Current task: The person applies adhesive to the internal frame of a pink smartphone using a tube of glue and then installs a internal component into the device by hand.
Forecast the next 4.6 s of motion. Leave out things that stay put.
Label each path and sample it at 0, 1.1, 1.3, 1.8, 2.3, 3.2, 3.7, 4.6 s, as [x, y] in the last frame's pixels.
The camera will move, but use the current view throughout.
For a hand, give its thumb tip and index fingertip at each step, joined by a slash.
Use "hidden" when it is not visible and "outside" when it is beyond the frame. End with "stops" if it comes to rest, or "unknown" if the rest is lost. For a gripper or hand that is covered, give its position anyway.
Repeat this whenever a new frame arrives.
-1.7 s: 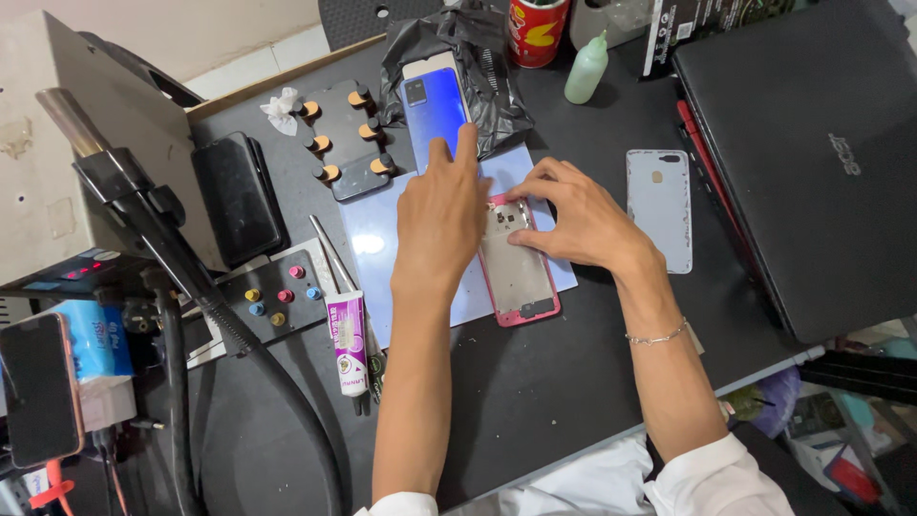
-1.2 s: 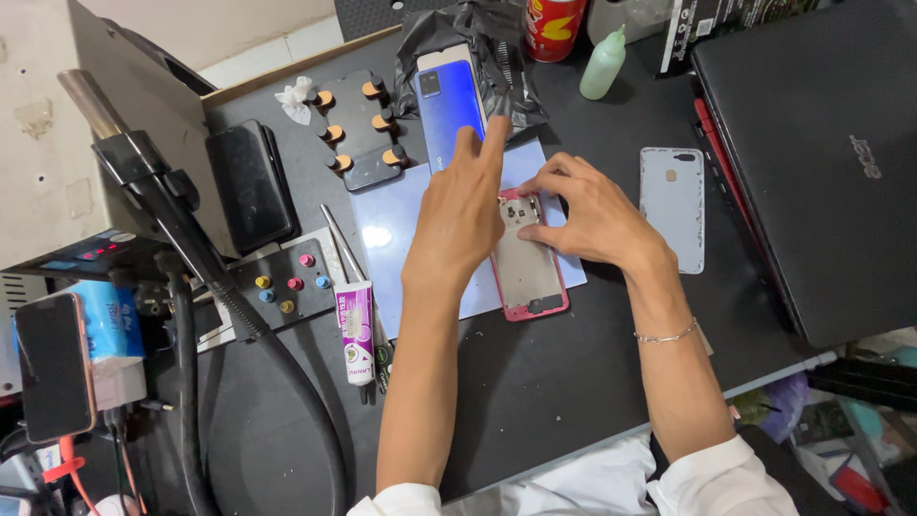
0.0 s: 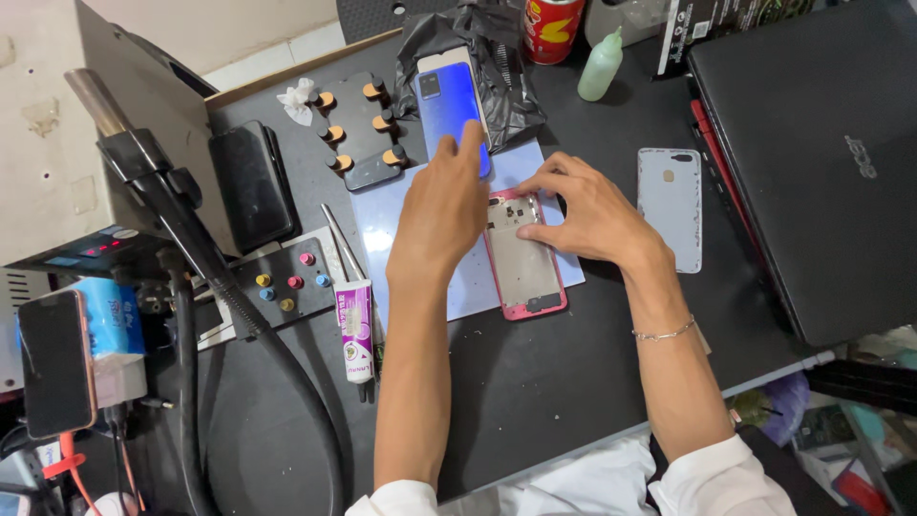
small precision screwdriver: hidden [393, 219] [393, 216] [404, 216] [409, 217] [432, 214] stops
left hand: [477, 184]/[469, 140] [382, 218]/[381, 214] [387, 221]/[387, 209] [403, 224]/[405, 210] [407, 224]/[408, 208] [428, 226]/[434, 205] [430, 227]/[436, 205] [437, 218]/[437, 204]
right hand: [523, 236]/[519, 192] [483, 245]/[479, 202] [481, 249]/[476, 210] [481, 248]/[475, 210] [482, 245]/[477, 207] [485, 236]/[483, 225] [484, 232]/[481, 222] [485, 227]/[486, 217]

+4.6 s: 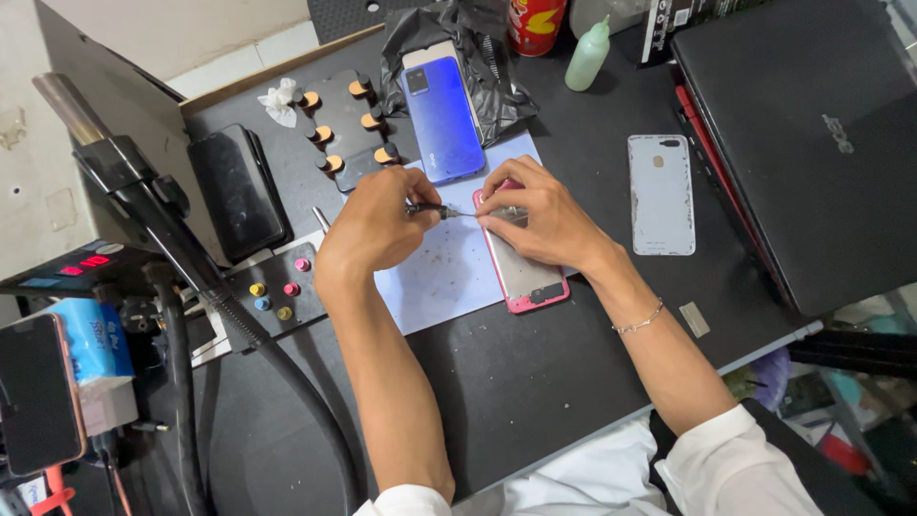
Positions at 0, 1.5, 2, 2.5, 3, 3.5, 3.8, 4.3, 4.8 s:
small precision screwdriver: [431, 209] [465, 170] [496, 172] [500, 171] [501, 172] [503, 177] [509, 179] hidden hidden
left hand: [434, 219]/[433, 204] [486, 182]/[475, 167] [515, 184]/[503, 166] [514, 182]/[501, 169] [513, 183]/[500, 168] [512, 185]/[501, 170] [514, 189]/[507, 172] [515, 168]/[504, 143] [511, 171]/[505, 134]
right hand: [483, 225]/[484, 215] [525, 226]/[520, 189] [534, 220]/[526, 185] [541, 216]/[526, 196] [539, 216]/[524, 196] [539, 216]/[522, 196] [539, 216]/[523, 195] [541, 216]/[526, 194] [540, 216]/[530, 187]

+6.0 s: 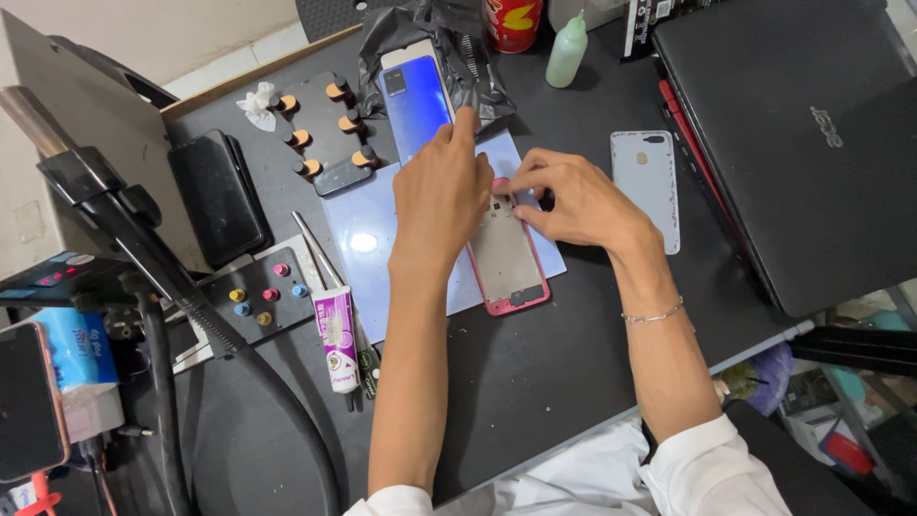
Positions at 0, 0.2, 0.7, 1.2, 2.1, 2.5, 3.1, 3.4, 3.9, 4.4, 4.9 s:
left hand: [474, 162]/[467, 133] [474, 162]/[466, 131] [475, 162]/[466, 126] [475, 162]/[464, 128] [480, 161]/[464, 130] [478, 164]/[464, 132] [481, 166]/[465, 134] [483, 180]/[489, 132] [495, 190]/[501, 123] [494, 167]/[483, 119] [487, 184]/[496, 117]
right hand: [518, 214]/[495, 188] [520, 215]/[495, 188] [517, 208]/[501, 182] [527, 192]/[495, 181] [504, 187]/[505, 177] [492, 190]/[497, 178] [511, 158]/[518, 158] [518, 176]/[509, 164] [503, 191]/[509, 178] stops

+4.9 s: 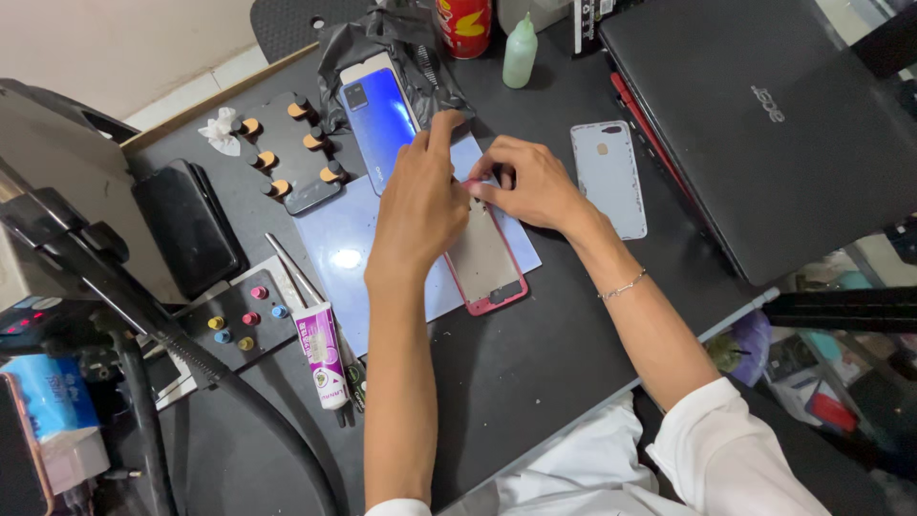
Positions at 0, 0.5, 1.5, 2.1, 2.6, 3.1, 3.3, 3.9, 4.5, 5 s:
small precision screwdriver: hidden hidden hidden [355, 198] [325, 234] [322, 245] [322, 240] [333, 233] [333, 234] [359, 231]
left hand: [452, 188]/[453, 122] [461, 165]/[440, 135] [443, 173]/[431, 125] [374, 190]/[352, 166] [326, 234]/[320, 218] [312, 248]/[313, 242] [318, 247]/[314, 237] [330, 240]/[326, 226] [331, 244]/[326, 228] [357, 248]/[355, 224]
right hand: [472, 192]/[479, 179] [472, 192]/[473, 181] [470, 193]/[471, 179] [469, 194]/[456, 189] [456, 200]/[450, 192] [416, 259]/[395, 215] [403, 273]/[380, 224] [400, 269]/[383, 222] [413, 246]/[404, 216] [417, 239]/[415, 227]

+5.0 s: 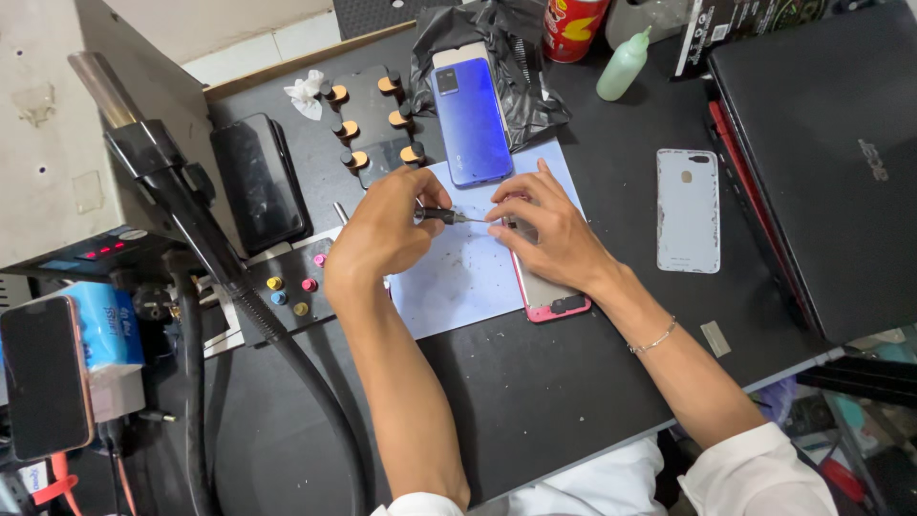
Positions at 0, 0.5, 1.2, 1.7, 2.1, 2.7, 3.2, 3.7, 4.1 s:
small precision screwdriver: [440, 215] [442, 215] [447, 213] [462, 202] [462, 183] [494, 172] [496, 161] [510, 163] [512, 165]
left hand: [435, 231]/[437, 207] [437, 229]/[440, 207] [448, 221]/[444, 205] [467, 200]/[462, 200] [475, 192]/[466, 171] [515, 180]/[499, 154] [522, 169]/[495, 161] [538, 166]/[510, 164] [537, 166]/[514, 167]
right hand: [495, 234]/[495, 220] [498, 230]/[496, 221] [502, 224]/[499, 215] [511, 217]/[506, 204] [550, 199]/[547, 188] [561, 208]/[561, 191] [568, 214]/[560, 201] [575, 208]/[559, 202] [567, 212]/[558, 202]

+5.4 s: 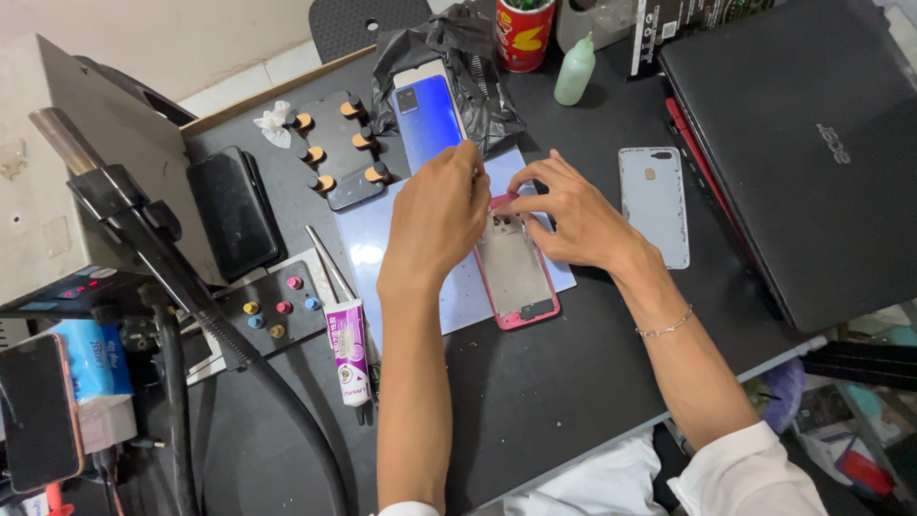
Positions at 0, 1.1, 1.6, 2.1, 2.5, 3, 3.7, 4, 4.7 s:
left hand: [485, 173]/[473, 171] [479, 174]/[468, 142] [501, 193]/[490, 151] [483, 178]/[468, 164] [474, 171]/[463, 151] [473, 164]/[464, 154] [475, 167]/[466, 161] [473, 164]/[463, 158] [477, 171]/[468, 156]

